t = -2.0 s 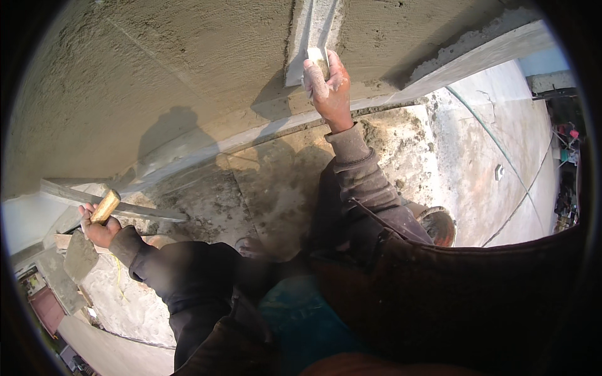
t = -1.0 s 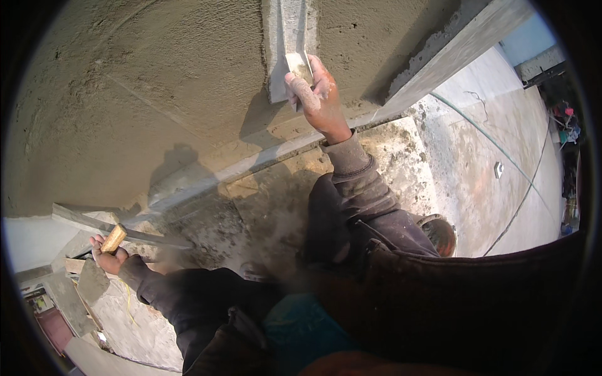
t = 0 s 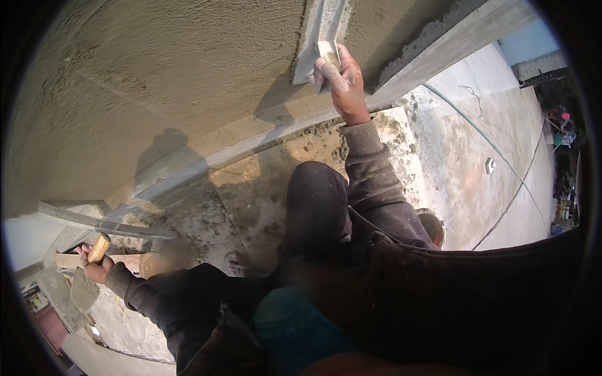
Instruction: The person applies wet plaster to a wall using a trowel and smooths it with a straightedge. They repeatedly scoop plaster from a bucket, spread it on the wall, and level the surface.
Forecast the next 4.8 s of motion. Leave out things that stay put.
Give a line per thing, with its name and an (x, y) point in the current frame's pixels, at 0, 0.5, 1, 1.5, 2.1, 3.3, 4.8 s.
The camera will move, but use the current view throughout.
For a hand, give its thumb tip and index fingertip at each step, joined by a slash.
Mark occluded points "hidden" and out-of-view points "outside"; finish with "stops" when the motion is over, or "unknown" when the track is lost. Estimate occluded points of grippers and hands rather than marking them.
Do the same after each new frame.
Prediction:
white rectangular plastering float: (325, 28) (245, 34) (388, 38) (345, 32) (184, 53) (178, 214) (176, 214)
wooden-handled metal trowel: (90, 273) (90, 269) (90, 271) (92, 266) (92, 269) (178, 243) (204, 220)
left hand: (82, 252)/(78, 247) (81, 249)/(78, 243) (82, 250)/(79, 244) (82, 247)/(80, 242) (83, 249)/(80, 243) (202, 236)/(197, 229) (173, 292)/(177, 284)
right hand: (319, 61)/(317, 52) (262, 83)/(264, 66) (372, 62)/(365, 53) (347, 47)/(335, 45) (202, 102)/(210, 80) (219, 246)/(197, 226) (228, 235)/(220, 221)

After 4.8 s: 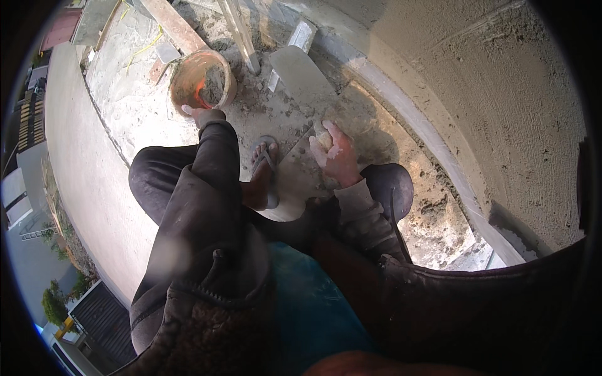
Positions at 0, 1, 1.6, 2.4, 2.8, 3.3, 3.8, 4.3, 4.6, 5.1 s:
wooden-handled metal trowel: (310, 105) (326, 132) (352, 140) (348, 194) (354, 220) (355, 204) (344, 223) (359, 209) (348, 211) (403, 275)
orange mortar bucket with whitened rim: (203, 85) (296, 117) (342, 121) (343, 179) (365, 211) (375, 217) (382, 236) (381, 256) (376, 254) (380, 201)
left hand: (187, 106)/(198, 104) (255, 135)/(259, 111) (310, 111)/(321, 90) (324, 167)/(341, 160) (346, 177)/(365, 172) (368, 178)/(390, 171) (392, 196)/(400, 188) (405, 213)/(411, 202) (402, 211)/(408, 202) (396, 135)/(399, 131)
right hand: (310, 141)/(321, 124) (325, 144)/(332, 137) (362, 163)/(369, 145) (330, 205)/(331, 209) (348, 221)/(344, 223) (342, 219)/(350, 216) (347, 222)/(336, 225) (342, 225)/(350, 223) (329, 222)/(332, 224) (383, 283)/(371, 280)

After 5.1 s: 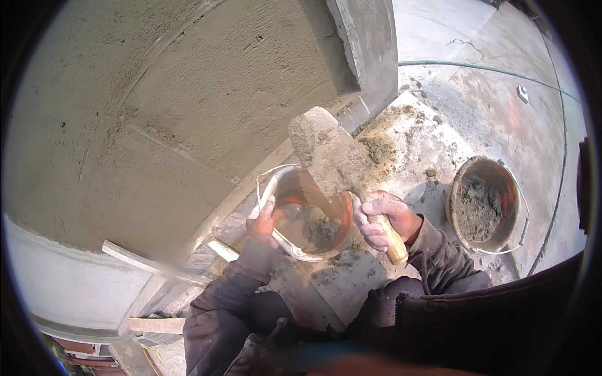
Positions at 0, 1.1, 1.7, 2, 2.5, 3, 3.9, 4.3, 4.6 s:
wooden-handled metal trowel: (350, 183) (278, 51) (242, 53) (221, 81) (313, 16) (234, 61) (314, 44) (315, 42) (310, 37)
orange mortar bucket with whitened rim: (306, 212) (294, 219) (278, 229) (282, 227) (287, 226) (287, 228) stops
left hand: (271, 197)/(277, 194) (268, 221)/(271, 212) (254, 232)/(259, 225) (254, 233)/(259, 225) (259, 230)/(260, 222) (259, 229)/(265, 224) (258, 231)/(259, 220) stops
right hand: (366, 203)/(364, 218) (285, 60)/(279, 65) (246, 65)/(250, 72) (237, 92)/(244, 85) (316, 28)/(324, 27) (242, 78)/(247, 76) (315, 56)/(322, 56) (319, 54)/(331, 51) (314, 52)/(328, 48)

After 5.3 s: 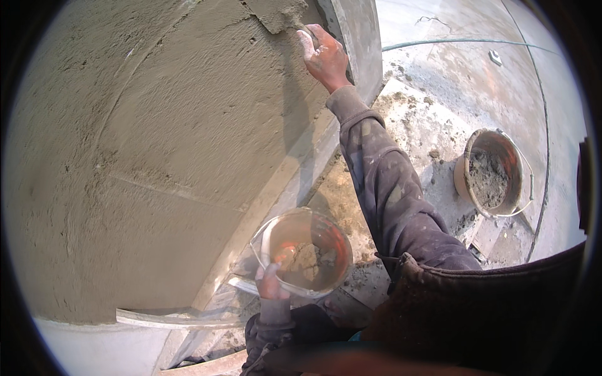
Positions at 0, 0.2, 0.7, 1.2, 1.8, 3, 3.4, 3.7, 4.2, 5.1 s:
wooden-handled metal trowel: (290, 22) (298, 13) (285, 18) (213, 82) (276, 53) (291, 28) (234, 62) (204, 95) (210, 86) (178, 136)
right hand: (300, 35)/(306, 30) (307, 25)/(311, 22) (300, 27)/(297, 29) (230, 99)/(234, 89) (283, 63)/(278, 74) (297, 34)/(291, 45) (247, 68)/(247, 74) (224, 96)/(230, 90) (227, 98)/(233, 92) (192, 151)/(198, 141)

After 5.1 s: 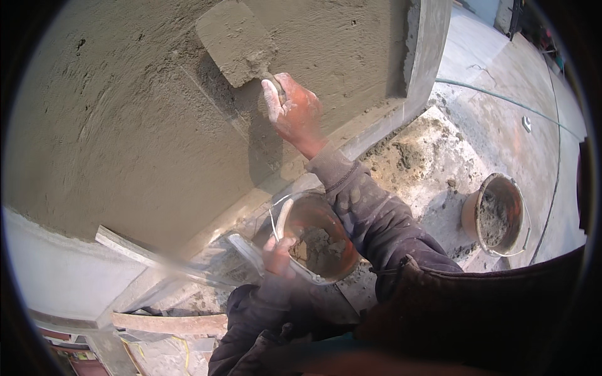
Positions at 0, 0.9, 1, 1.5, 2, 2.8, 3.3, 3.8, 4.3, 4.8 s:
wooden-handled metal trowel: (256, 69) (388, 17) (388, 18) (296, 39) (294, 47) (389, 20) (319, 46) (226, 90) (384, 188) (379, 228)
orange mortar bucket with whitened rim: (318, 238) (325, 231) (324, 231) (324, 234) (321, 234) (320, 233) (321, 234) (318, 241) (329, 227) (373, 200)
left hand: (290, 239)/(292, 231) (295, 234)/(298, 223) (293, 233)/(296, 223) (293, 235)/(297, 227) (291, 237)/(295, 230) (291, 236)/(293, 222) (293, 238)/(293, 224) (295, 239)/(295, 230) (319, 223)/(318, 209) (357, 209)/(356, 193)
right hand: (265, 86)/(272, 81) (389, 28)/(392, 30) (391, 28)/(390, 31) (310, 50)/(308, 53) (296, 67)/(304, 66) (388, 28)/(389, 33) (326, 57)/(326, 61) (237, 110)/(246, 104) (395, 202)/(388, 186) (380, 227)/(387, 240)

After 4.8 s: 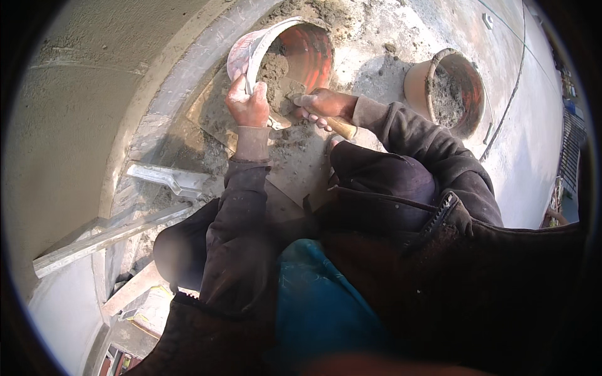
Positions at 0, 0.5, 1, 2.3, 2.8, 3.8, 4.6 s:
wooden-handled metal trowel: (297, 102) (305, 47) (295, 61) (307, 78) (314, 64) (311, 79) (324, 70)
orange mortar bucket with whitened rim: (281, 69) (283, 70) (280, 70) (288, 63) (287, 61) (287, 65) (294, 61)
left hand: (260, 84)/(256, 64) (267, 79)/(265, 64) (244, 79)/(239, 59) (274, 57)/(272, 39) (273, 57)/(272, 45) (261, 56)/(260, 42) (265, 44)/(264, 50)
right hand: (299, 101)/(310, 116) (320, 74)/(326, 73) (302, 94)/(311, 90) (325, 101)/(329, 95) (327, 89)/(331, 81) (323, 106)/(328, 97) (328, 99)/(331, 92)

